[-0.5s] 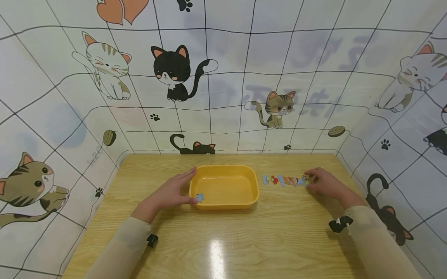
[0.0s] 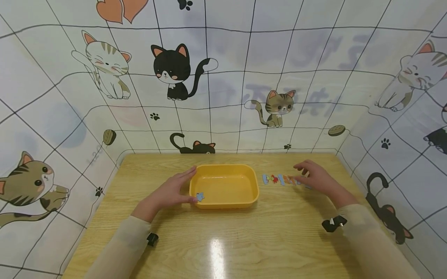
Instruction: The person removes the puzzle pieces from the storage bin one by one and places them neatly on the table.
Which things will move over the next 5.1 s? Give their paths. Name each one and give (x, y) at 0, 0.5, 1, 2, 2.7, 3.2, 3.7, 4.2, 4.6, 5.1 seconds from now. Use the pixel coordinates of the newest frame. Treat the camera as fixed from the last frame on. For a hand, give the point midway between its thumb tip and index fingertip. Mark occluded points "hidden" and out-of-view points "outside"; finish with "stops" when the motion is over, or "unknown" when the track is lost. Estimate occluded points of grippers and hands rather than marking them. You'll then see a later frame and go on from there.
light blue puzzle piece: (200, 197) (200, 197) (200, 197) (200, 197) (199, 196) (201, 194) (201, 194) (202, 194) (203, 194) (209, 186)
right hand: (297, 173) (269, 169) (237, 176) (206, 194) (201, 197) (205, 194) (202, 195) (203, 196) (204, 196) (209, 188)

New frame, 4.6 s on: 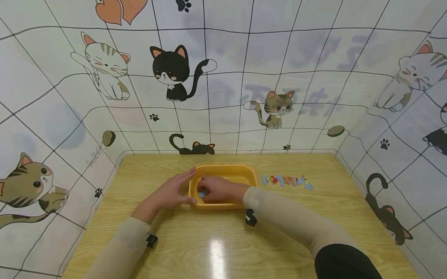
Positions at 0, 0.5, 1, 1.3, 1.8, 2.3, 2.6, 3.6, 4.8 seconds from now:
light blue puzzle piece: (202, 195) (208, 187) (217, 181) (223, 178) (234, 174) (246, 172) (254, 172) (277, 172) (304, 175)
right hand: (203, 197) (208, 189) (217, 183) (224, 179) (234, 175) (247, 174) (254, 173) (277, 173) (304, 175)

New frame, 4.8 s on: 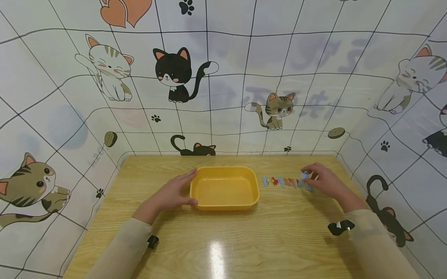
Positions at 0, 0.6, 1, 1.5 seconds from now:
light blue puzzle piece: (305, 176) (314, 179) (316, 182) (315, 184)
right hand: (305, 176) (315, 179) (317, 183) (318, 185)

